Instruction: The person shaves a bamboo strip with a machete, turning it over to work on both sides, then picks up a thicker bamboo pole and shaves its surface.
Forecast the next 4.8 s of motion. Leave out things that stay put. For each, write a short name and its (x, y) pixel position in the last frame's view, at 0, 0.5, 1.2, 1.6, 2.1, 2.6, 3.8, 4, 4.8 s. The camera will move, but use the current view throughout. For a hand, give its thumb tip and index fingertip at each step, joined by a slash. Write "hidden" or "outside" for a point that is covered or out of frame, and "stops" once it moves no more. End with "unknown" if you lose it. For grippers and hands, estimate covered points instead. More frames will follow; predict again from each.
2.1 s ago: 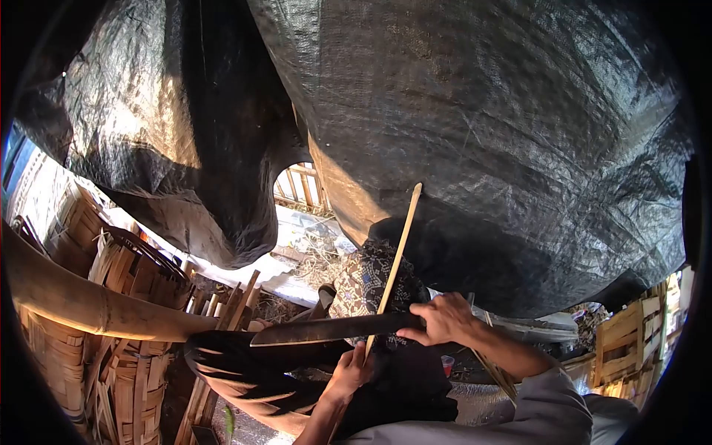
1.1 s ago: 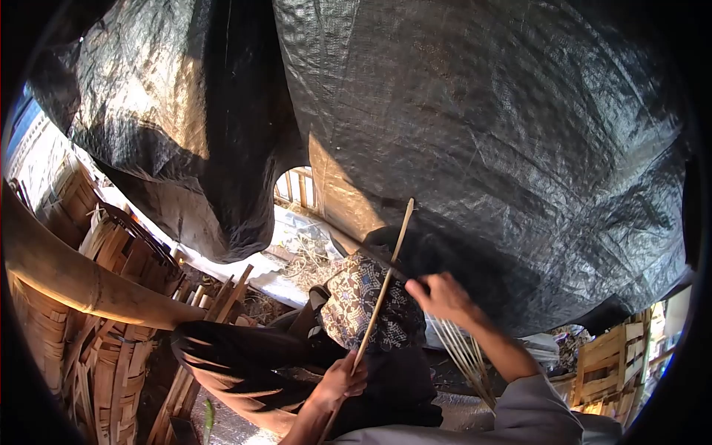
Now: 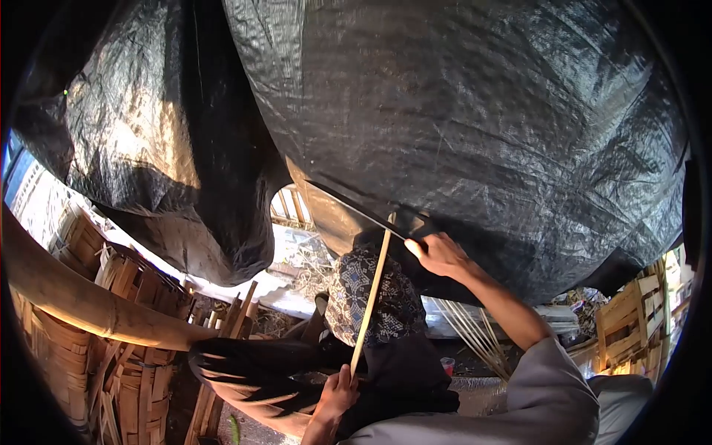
machete with dark handle: (369, 217) (334, 306) (344, 275) (339, 288) (358, 295) (381, 243) (405, 237) (408, 243) (375, 264)
left hand: (345, 364)/(354, 384) (341, 357)/(351, 378) (364, 346)/(353, 354) (377, 334)/(373, 336) (370, 353)/(361, 333) (370, 351)/(361, 331) (363, 363)/(358, 359) stops
right hand: (404, 244)/(424, 252) (385, 312)/(406, 300) (387, 295)/(404, 285) (386, 304)/(405, 293) (407, 306)/(423, 291) (417, 267)/(435, 259) (429, 264)/(422, 301) (430, 269)/(423, 307) (410, 303)/(425, 303)

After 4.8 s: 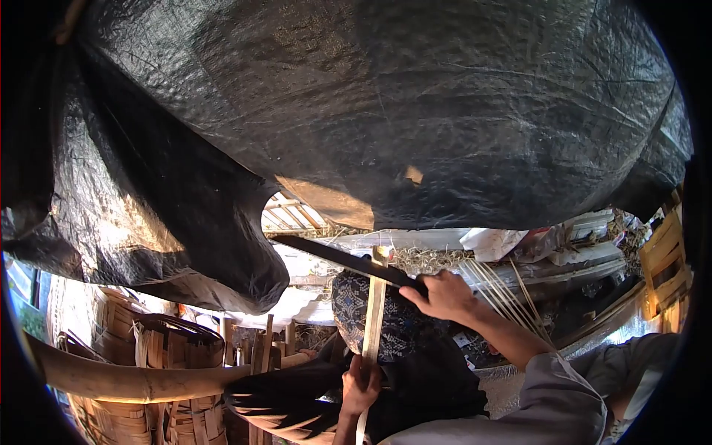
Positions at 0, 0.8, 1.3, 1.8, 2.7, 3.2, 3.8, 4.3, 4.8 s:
machete with dark handle: (356, 264) (370, 244) (402, 262) (384, 251) (346, 318) (341, 316) (343, 312) (352, 331) (352, 323)
long flat bamboo strip: (372, 343) (369, 346) (372, 339) (374, 341) (369, 339) (375, 320) (379, 324) (386, 308) (386, 298)
left hand: (377, 367)/(370, 368) (375, 369)/(367, 365) (376, 368)/(368, 366) (373, 386)/(359, 378) (364, 383)/(354, 373) (375, 375)/(377, 380) (365, 419)/(369, 419) (381, 381)/(383, 388) (381, 369)/(381, 381)
right hand: (403, 294)/(425, 287) (408, 269)/(430, 259) (418, 294)/(432, 314) (428, 301)/(443, 319) (388, 344)/(413, 326) (389, 343)/(413, 327) (390, 338)/(411, 319) (400, 356)/(419, 334) (400, 344)/(418, 320)

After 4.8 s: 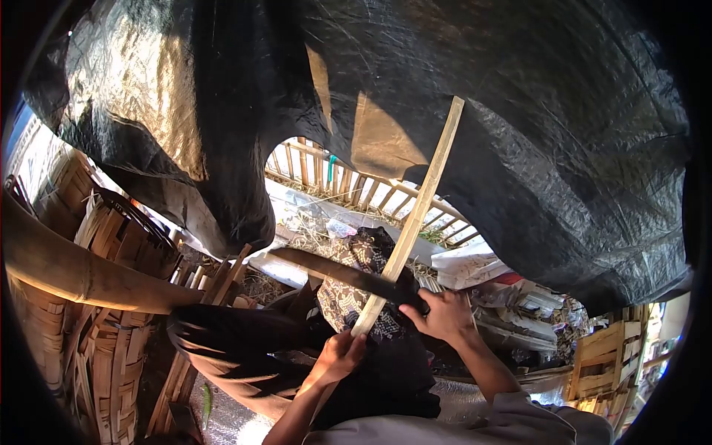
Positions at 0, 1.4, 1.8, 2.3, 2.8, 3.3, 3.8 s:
machete with dark handle: (354, 277) (395, 201) (363, 259) (352, 291) (384, 233) (382, 191) (341, 256)
long flat bamboo strip: (396, 265) (381, 256) (378, 256) (377, 269) (375, 272) (375, 267) (371, 272)
left hand: (365, 336)/(360, 349) (356, 344)/(348, 367) (355, 348)/(346, 367) (361, 347)/(349, 370) (355, 357)/(344, 379) (352, 373)/(341, 385) (350, 371)/(342, 377)
right hand: (400, 313)/(419, 296) (426, 245)/(435, 257) (411, 287)/(426, 285) (403, 312)/(424, 301) (415, 260)/(435, 266) (420, 230)/(436, 246) (400, 273)/(416, 258)

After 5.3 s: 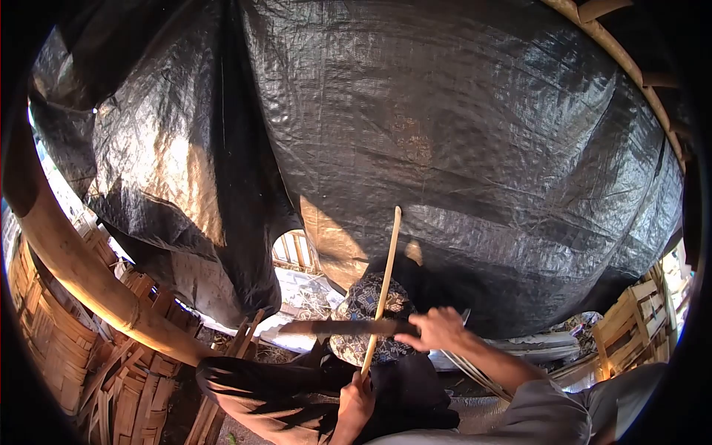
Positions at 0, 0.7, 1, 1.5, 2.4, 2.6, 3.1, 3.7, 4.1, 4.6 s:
machete with dark handle: (354, 327) (358, 313) (358, 319) (364, 292) (394, 231) (408, 251) (425, 314) (355, 337) (368, 297) (396, 289)
long flat bamboo strip: (377, 323) (374, 326) (380, 324) (379, 320) (378, 332) (379, 330) (375, 331) (364, 357) (352, 369) (352, 371)
left hand: (369, 378)/(364, 380) (379, 345)/(381, 350) (378, 352)/(376, 348) (379, 355)/(370, 338) (370, 378)/(365, 370) (366, 382)/(359, 372) (360, 371)/(360, 381) (349, 413)/(335, 403) (326, 422)/(331, 417) (321, 424)/(326, 416)
right hand: (398, 338)/(414, 323) (398, 329)/(415, 321) (402, 329)/(418, 318) (401, 306)/(415, 303) (423, 255)/(439, 273) (431, 274)/(447, 293) (439, 341)/(435, 364) (397, 361)/(412, 354) (399, 324)/(416, 332) (412, 308)/(428, 321)

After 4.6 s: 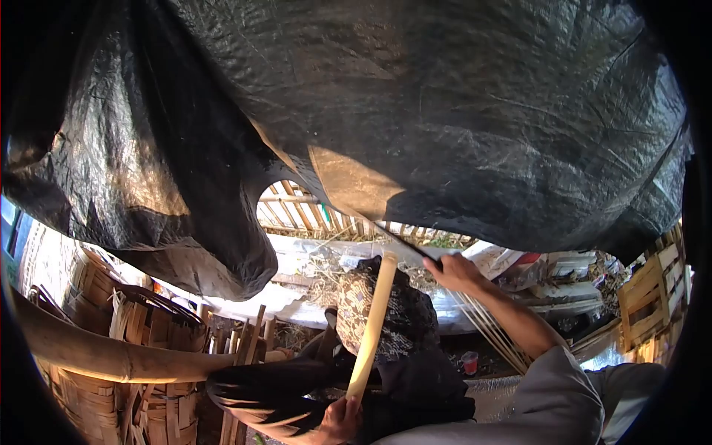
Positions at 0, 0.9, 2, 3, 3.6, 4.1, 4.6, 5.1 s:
machete with dark handle: (403, 243) (350, 332) (401, 285) (436, 268) (411, 293) (510, 264) (511, 286) (523, 283)
long flat bamboo strip: (369, 342) (371, 344) (372, 337) (367, 353) outside (287, 321) (315, 207) (304, 267)
left hand: (347, 405)/(351, 395) (361, 402)/(361, 390) (352, 389)/(357, 395) (364, 364)/(357, 365) (457, 346)/(445, 353) (495, 333)/(490, 336) (481, 328)/(479, 325) (347, 312)/(345, 319)
right hand: (424, 263)/(443, 274) (402, 339)/(422, 320) (428, 314)/(435, 318) (449, 313)/(453, 328) (450, 340)/(457, 325) (479, 322)/(484, 324) (490, 334)/(486, 346) (503, 351)/(486, 352)

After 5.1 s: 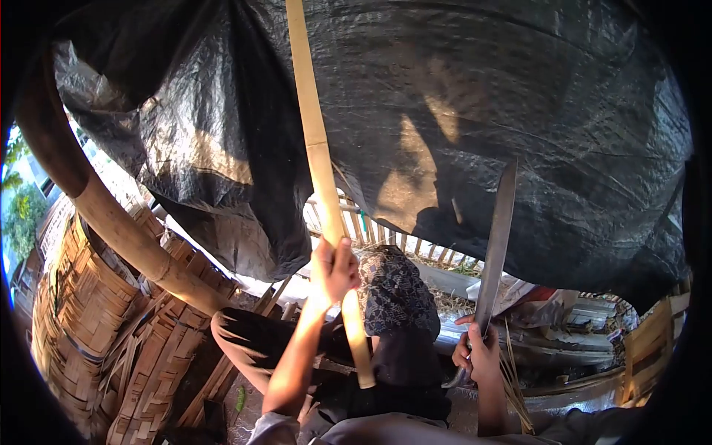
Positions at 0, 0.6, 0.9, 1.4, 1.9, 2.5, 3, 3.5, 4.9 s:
machete with dark handle: (494, 261) (424, 251) (323, 341) (349, 335) (354, 318) (360, 306) (364, 280) (390, 239) (372, 263)
long flat bamboo strip: (327, 200) (326, 272) (370, 307) (372, 315) (373, 313) (378, 307) (384, 285) (395, 270) (399, 260)
left hand: (347, 238)/(345, 247) (299, 366)/(298, 370) (343, 379)/(345, 383) (357, 376)/(353, 382) (355, 370)/(352, 377) (354, 370)/(354, 377) (365, 326)/(365, 340) (377, 323)/(378, 342) (395, 281)/(393, 298)
right hand: (472, 321)/(458, 325) (429, 321)/(425, 332) (373, 364)/(391, 350) (395, 352)/(417, 344) (397, 338)/(417, 334) (398, 324)/(415, 317) (403, 304)/(423, 297) (417, 267)/(433, 267) (412, 273)/(429, 266)

